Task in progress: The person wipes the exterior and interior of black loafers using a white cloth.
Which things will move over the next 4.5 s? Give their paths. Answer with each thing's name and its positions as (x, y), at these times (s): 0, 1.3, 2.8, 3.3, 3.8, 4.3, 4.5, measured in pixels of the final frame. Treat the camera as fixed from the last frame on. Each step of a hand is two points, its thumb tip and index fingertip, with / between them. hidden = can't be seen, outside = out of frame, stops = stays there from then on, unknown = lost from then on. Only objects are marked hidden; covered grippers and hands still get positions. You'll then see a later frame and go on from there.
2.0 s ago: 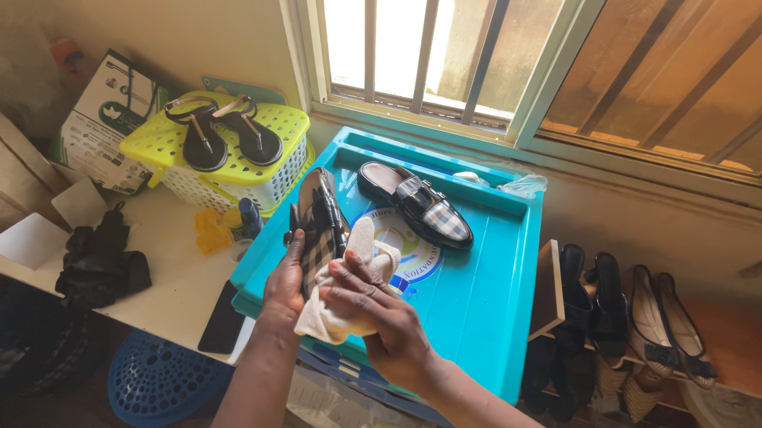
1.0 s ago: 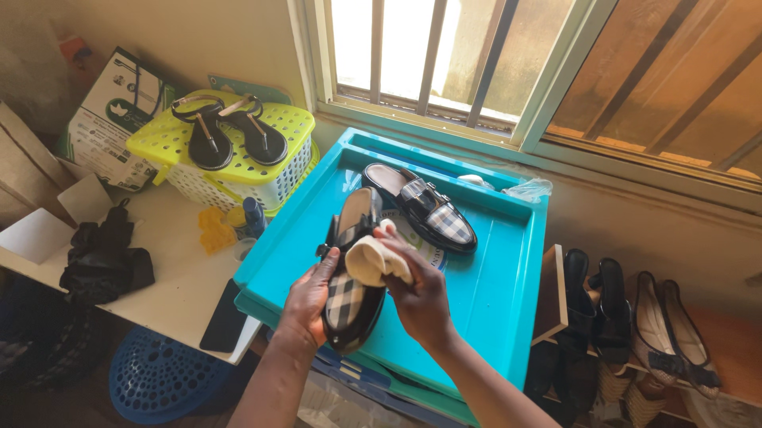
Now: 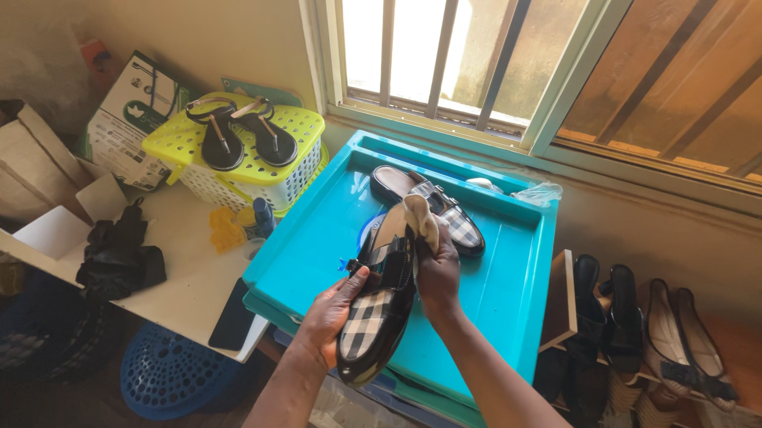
black plaid backless loafer: (383, 289) (384, 303) (378, 250) (341, 239) (335, 245) (382, 287) (381, 294)
white cloth: (420, 220) (426, 210) (459, 267) (428, 265) (436, 260) (418, 212) (409, 212)
left hand: (362, 270)/(375, 276) (370, 291)/(374, 282) (275, 222)/(277, 229) (311, 227)/(330, 228) (312, 224)/(328, 220) (381, 270)/(374, 254) (388, 285)/(382, 263)
right hand: (415, 234)/(416, 211) (427, 230)/(414, 217) (466, 237)/(463, 225) (429, 261)/(438, 244) (462, 237)/(455, 224) (418, 222)/(420, 198) (411, 221)/(421, 190)

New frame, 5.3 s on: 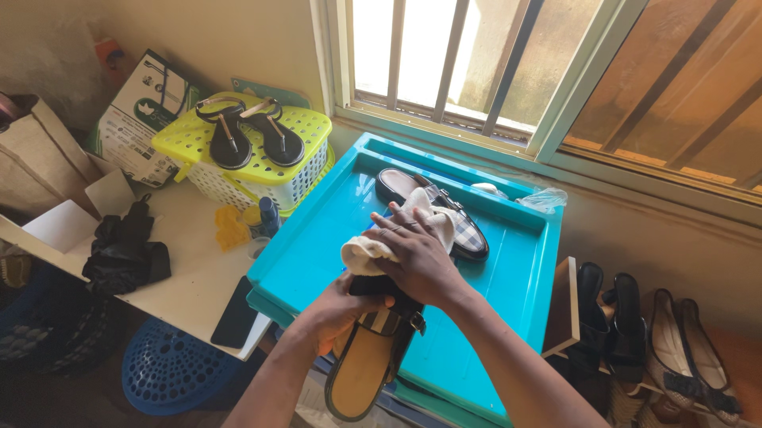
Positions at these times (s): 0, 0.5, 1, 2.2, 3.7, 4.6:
black plaid backless loafer: (376, 321) (377, 308) (364, 293) (375, 324) (376, 304) (384, 301)
white cloth: (387, 241) (379, 232) (372, 254) (370, 238) (416, 221) (443, 222)
left hand: (391, 303)/(384, 273) (382, 285)/(370, 266) (371, 281)/(358, 263) (391, 302)/(380, 274) (382, 301)/(364, 268) (376, 283)/(369, 264)
right hand: (373, 260)/(365, 233) (386, 249)/(389, 201) (389, 278)/(383, 229) (375, 255)/(376, 214) (413, 224)/(411, 219) (430, 231)/(436, 210)

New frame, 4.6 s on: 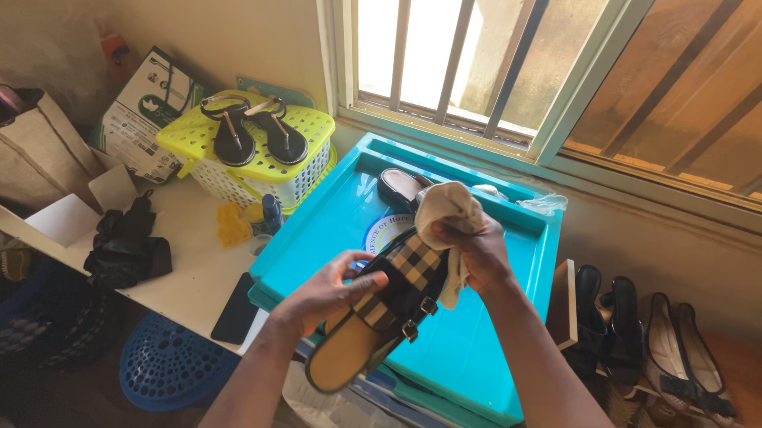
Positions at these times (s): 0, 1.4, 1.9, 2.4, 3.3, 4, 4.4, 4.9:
black plaid backless loafer: (387, 297) (349, 278) (375, 303) (369, 317) (377, 324) (324, 267) (320, 257) (326, 253)
white cloth: (446, 220) (402, 260) (373, 247) (367, 271) (361, 268) (367, 290) (379, 284) (395, 273)
left hand: (381, 279)/(373, 260) (305, 237)/(324, 239) (337, 236)/(363, 243) (332, 238)/(355, 249) (351, 266)/(359, 266) (295, 227)/(301, 248) (267, 228)/(288, 241) (271, 238)/(293, 238)
right hand: (434, 229)/(440, 208) (407, 261)/(401, 236) (385, 249)/(380, 233) (382, 284)/(372, 243) (372, 279)/(363, 228) (381, 302)/(369, 253) (396, 301)/(382, 249) (416, 285)/(411, 236)

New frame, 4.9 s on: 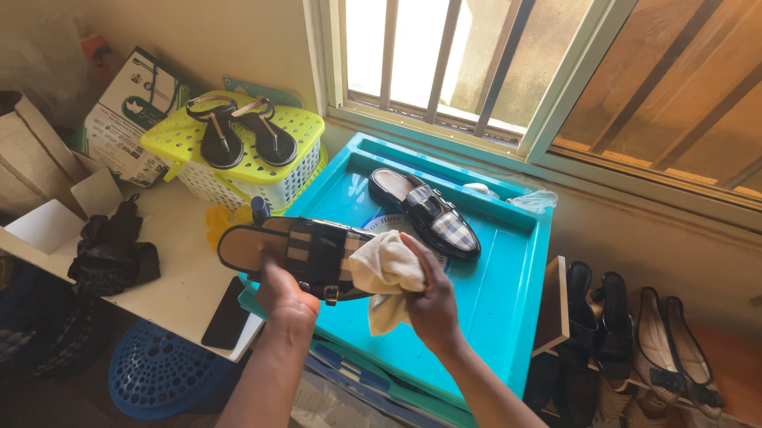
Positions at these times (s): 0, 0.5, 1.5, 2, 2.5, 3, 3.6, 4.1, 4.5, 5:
black plaid backless loafer: (316, 256) (357, 249) (378, 283) (362, 272) (373, 279) (359, 277) (361, 283) (370, 310) stops
white cloth: (386, 273) (434, 256) (420, 221) (449, 229) (416, 225) (387, 236) (394, 247) (383, 257) (391, 264) (381, 265)
left hand: (259, 242)/(282, 241) (256, 252)/(297, 251) (349, 302)/(376, 287) (353, 307)/(356, 272) (371, 321)/(375, 275) (358, 314)/(362, 273) (360, 323)/(364, 280) (368, 343)/(379, 285) (364, 345)/(378, 284) (362, 331)/(344, 262)
right hand: (407, 286)/(401, 236) (443, 257)/(444, 225) (427, 232)/(425, 211) (456, 242)/(475, 204) (407, 235)/(427, 221) (393, 269)/(376, 242) (385, 272)/(383, 258) (384, 259)/(374, 245) (384, 247)/(384, 233) (365, 281)/(364, 271)

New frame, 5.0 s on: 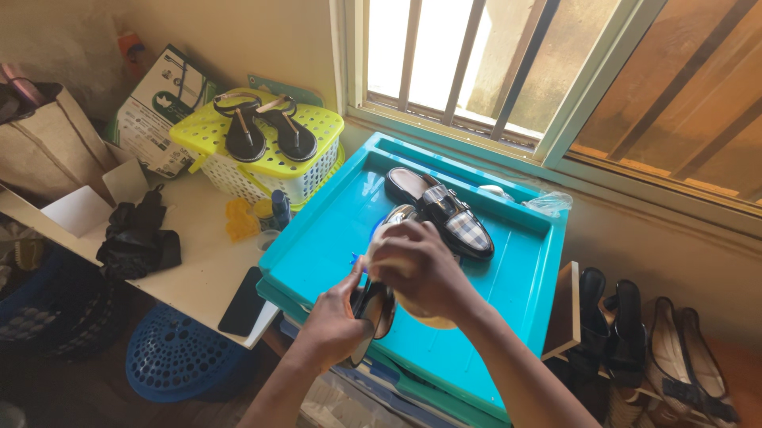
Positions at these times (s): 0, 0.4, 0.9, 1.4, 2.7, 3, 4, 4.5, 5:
black plaid backless loafer: (376, 303) (375, 309) (400, 222) (395, 218) (393, 263) (398, 264) (386, 264) (381, 265) (378, 261)
white cloth: (393, 259) (385, 271) (393, 242) (385, 247) (421, 246) (427, 248) (439, 253) (435, 260) (443, 277)
left hand: (372, 324)/(356, 257) (382, 319)/(353, 250) (388, 318)/(351, 240) (372, 304)/(339, 231) (367, 327)/(348, 242) (372, 332)/(350, 246) (373, 317)/(373, 260) (371, 307)/(380, 281) (370, 312)/(376, 285)
right hand: (377, 274)/(377, 264) (367, 285)/(374, 277) (369, 294)/(369, 281) (367, 292)/(366, 283) (403, 216)/(403, 207) (418, 203)/(421, 199) (435, 219)/(434, 216) (434, 225)/(434, 220) (435, 241)/(420, 237)

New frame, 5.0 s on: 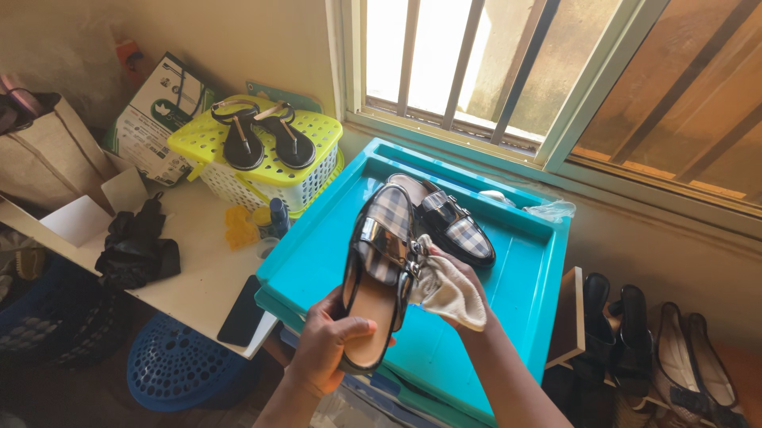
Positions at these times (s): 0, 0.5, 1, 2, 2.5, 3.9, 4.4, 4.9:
black plaid backless loafer: (379, 271) (383, 274) (373, 269) (377, 270) (374, 275) (352, 271) (350, 275) (347, 258)
white cloth: (445, 285) (445, 290) (418, 304) (431, 306) (432, 296) (386, 300) (398, 296) (372, 300)
left hand: (370, 324)/(377, 295) (376, 334)/(374, 275) (372, 322)/(373, 284) (378, 330)/(375, 287) (374, 327)/(375, 295) (357, 311)/(354, 284) (347, 301)/(362, 284) (338, 283)/(350, 270)
right hand: (437, 249)/(421, 245) (430, 257)/(421, 250) (414, 260)/(407, 259) (415, 264)/(410, 257) (438, 264)/(433, 253) (384, 291)/(389, 280) (401, 282)/(402, 284) (361, 317)/(372, 303)

